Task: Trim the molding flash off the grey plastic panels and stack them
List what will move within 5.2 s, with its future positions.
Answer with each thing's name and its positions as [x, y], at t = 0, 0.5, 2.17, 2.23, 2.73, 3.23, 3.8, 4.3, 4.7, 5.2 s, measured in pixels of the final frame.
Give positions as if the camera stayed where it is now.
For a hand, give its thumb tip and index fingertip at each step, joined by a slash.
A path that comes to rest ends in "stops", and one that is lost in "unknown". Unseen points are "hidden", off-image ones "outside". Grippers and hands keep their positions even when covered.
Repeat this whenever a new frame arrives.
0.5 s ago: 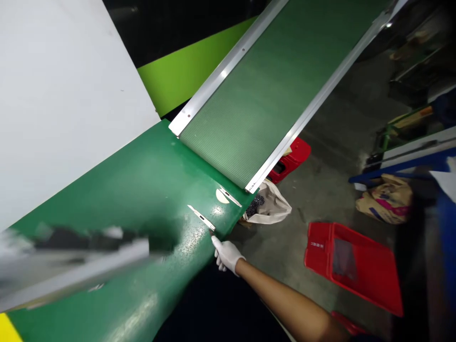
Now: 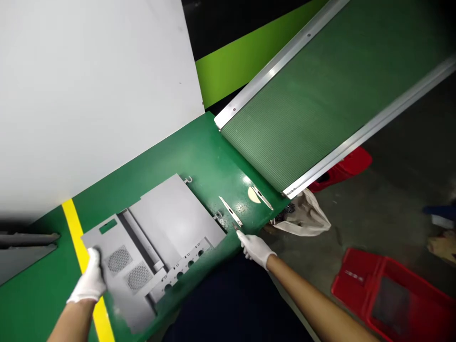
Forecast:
grey plastic panel: hidden [163, 247] [168, 222] [168, 222] [168, 222] [168, 222] [164, 240] [164, 236] [162, 237] [164, 233]
black-handled cutting pliers: hidden [222, 228] [221, 228] [222, 229] [220, 232] [211, 221] [201, 208] [191, 200] stops
right hand: [238, 231]/[242, 248] [222, 230]/[231, 239] [217, 225]/[228, 234] [217, 226]/[228, 234] [223, 229]/[231, 240] [228, 231]/[234, 242] [196, 204]/[207, 216] [183, 195]/[195, 206] [183, 198]/[195, 209] [181, 201]/[194, 209]

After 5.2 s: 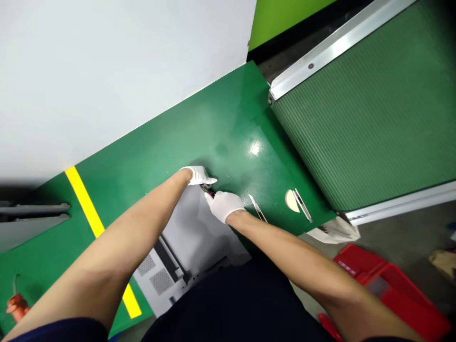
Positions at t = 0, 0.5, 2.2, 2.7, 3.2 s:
grey plastic panel: [189, 245] [189, 243] hidden outside outside
black-handled cutting pliers: [208, 190] [209, 193] [237, 217] stops
left hand: [216, 183]/[204, 187] [200, 172]/[201, 176] unknown
right hand: [205, 195]/[217, 202] [210, 196]/[217, 203] [276, 229]/[273, 238] [264, 216]/[264, 217] unknown

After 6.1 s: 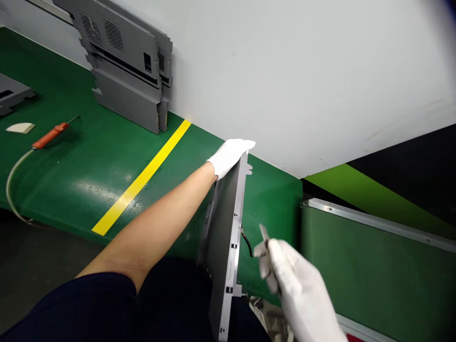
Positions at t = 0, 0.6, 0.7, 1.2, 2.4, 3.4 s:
utility knife: [268, 249] [254, 159] [253, 159] [251, 159] [253, 165] [281, 192]
right hand: [263, 243]/[256, 259] [251, 153]/[258, 173] [249, 152]/[257, 170] [247, 154]/[258, 166] [250, 162]/[262, 174] [285, 186]/[277, 206]

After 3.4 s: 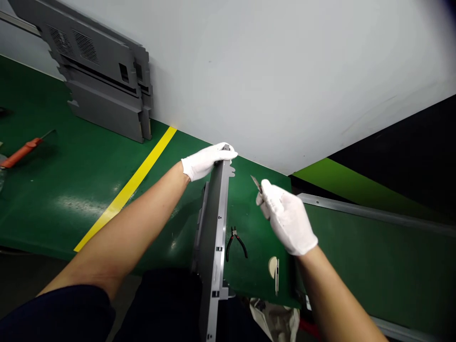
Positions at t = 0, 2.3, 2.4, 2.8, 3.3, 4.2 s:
grey plastic panel: [214, 242] [240, 276] [236, 268] [220, 249] [223, 256] [222, 250]
utility knife: [262, 193] [262, 203] [257, 200] [250, 187] [275, 283] [236, 310]
right hand: [264, 187]/[260, 207] [243, 186]/[231, 187] [239, 182]/[228, 183] [240, 169]/[230, 166] [270, 272]/[261, 284] [240, 316]/[260, 336]

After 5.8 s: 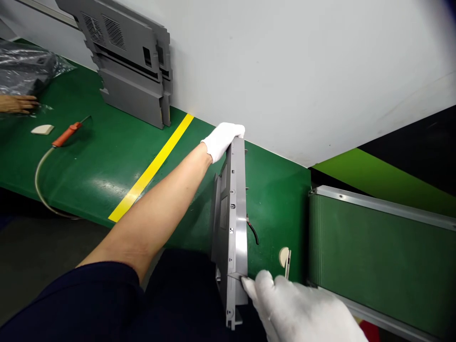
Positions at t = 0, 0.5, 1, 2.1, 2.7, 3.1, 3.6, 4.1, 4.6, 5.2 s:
utility knife: hidden hidden hidden [248, 157] [242, 142] [241, 143] [242, 145] [243, 147] [259, 148] [266, 142]
left hand: [242, 136]/[234, 139] [243, 136]/[234, 138] [243, 136]/[234, 137] [246, 117]/[237, 132] [243, 120]/[234, 132] [243, 122]/[234, 133] [245, 123]/[236, 133] [246, 123]/[238, 134] [246, 119]/[237, 133] [244, 138]/[245, 130]

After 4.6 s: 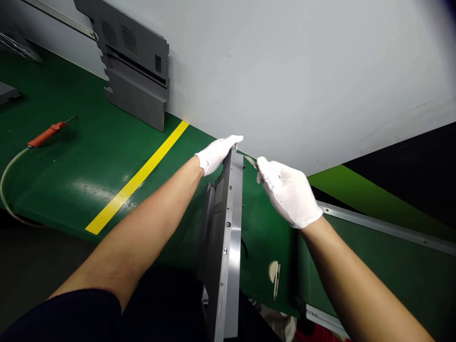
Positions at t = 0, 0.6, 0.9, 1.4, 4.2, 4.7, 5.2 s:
grey plastic panel: [224, 245] [225, 239] [224, 236] [224, 234] [84, 61] [118, 41] [120, 20]
utility knife: [256, 167] [263, 162] [245, 160] [243, 158] hidden hidden [235, 199]
left hand: [244, 136]/[234, 149] [242, 156]/[243, 148] [242, 139]/[236, 151] [239, 134]/[239, 148] outside/[48, 1] outside [221, 174]/[221, 178]
right hand: [258, 168]/[254, 185] [265, 154]/[261, 178] [246, 154]/[259, 175] [243, 153]/[261, 172] unknown

